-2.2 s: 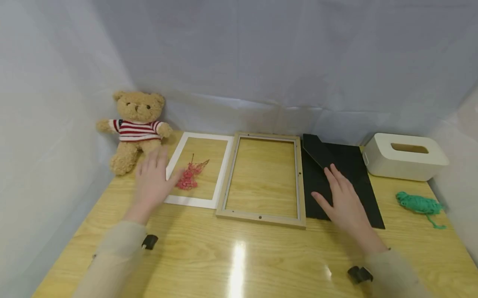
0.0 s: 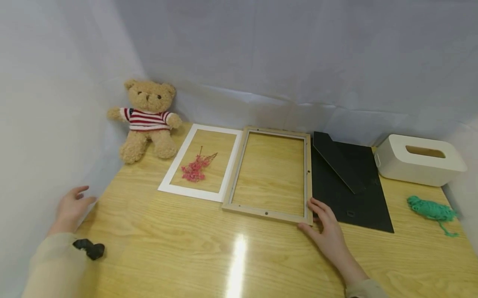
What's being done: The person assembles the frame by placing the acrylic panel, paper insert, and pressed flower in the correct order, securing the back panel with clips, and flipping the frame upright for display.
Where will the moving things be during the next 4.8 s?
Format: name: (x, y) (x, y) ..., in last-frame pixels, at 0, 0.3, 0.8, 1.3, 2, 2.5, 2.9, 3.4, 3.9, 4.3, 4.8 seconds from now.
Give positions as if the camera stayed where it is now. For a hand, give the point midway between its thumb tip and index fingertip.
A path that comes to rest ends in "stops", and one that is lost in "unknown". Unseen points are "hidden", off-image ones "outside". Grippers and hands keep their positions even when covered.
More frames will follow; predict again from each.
clear acrylic panel: (119, 231) (117, 231) (110, 228) (102, 218) (123, 193) (169, 172) (197, 173) (237, 168) (266, 173) (271, 171) (275, 170)
left hand: (89, 189) (94, 190) (93, 189) (75, 181) (90, 167) (135, 159) (161, 161) (200, 158) (225, 151) (235, 145) (241, 143)

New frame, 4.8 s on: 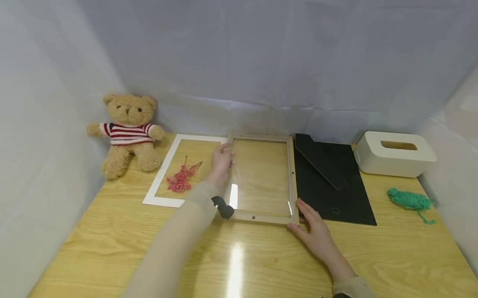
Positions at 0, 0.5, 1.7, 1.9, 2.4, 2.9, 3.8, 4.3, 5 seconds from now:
left hand: (225, 149) (222, 150) (223, 154) (223, 154) (222, 157) (223, 155) (221, 154) (223, 154) (224, 165)

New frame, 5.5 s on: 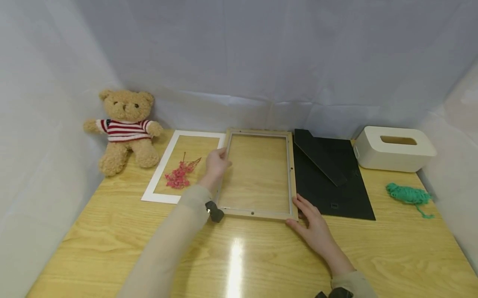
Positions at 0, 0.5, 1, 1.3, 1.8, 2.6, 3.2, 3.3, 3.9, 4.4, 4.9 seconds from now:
left hand: (223, 156) (222, 158) (221, 160) (220, 160) (206, 169) (165, 170) (140, 180) (140, 180) (140, 180) (141, 180) (144, 177)

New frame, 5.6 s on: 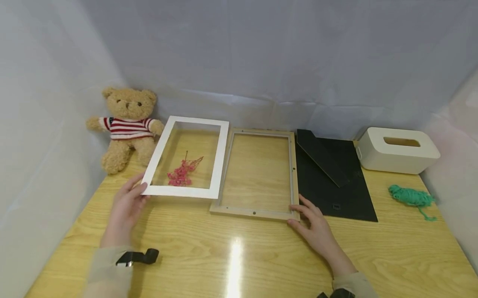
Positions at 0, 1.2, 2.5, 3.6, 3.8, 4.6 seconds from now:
white paper mat insert: (188, 156) (247, 167) (257, 169) stops
left hand: (144, 177) (202, 185) (215, 191) (218, 183) (221, 167) (229, 146)

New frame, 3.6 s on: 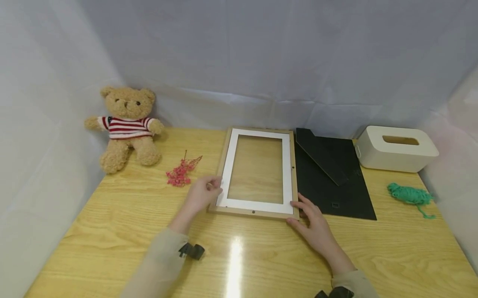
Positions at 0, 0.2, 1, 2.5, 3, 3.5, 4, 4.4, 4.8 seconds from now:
left hand: (217, 182) (220, 166) (228, 145) (232, 135) (231, 136) (225, 139) (222, 161) (217, 177) (212, 183)

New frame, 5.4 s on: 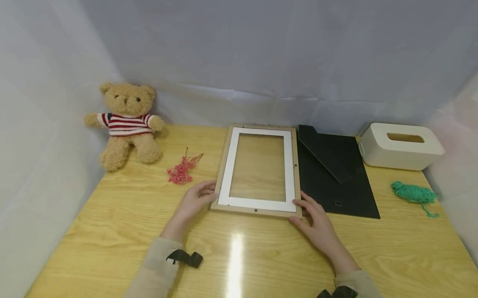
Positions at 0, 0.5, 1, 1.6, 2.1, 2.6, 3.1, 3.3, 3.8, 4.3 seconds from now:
pink pressed flowers: (182, 170) (182, 170) (182, 170) (182, 170) (182, 170) (185, 169) (186, 170) (187, 170) (189, 167) (194, 164)
left hand: (212, 186) (211, 186) (210, 186) (188, 157) (186, 154) (190, 160) (192, 162) (192, 163) (195, 161) (200, 159)

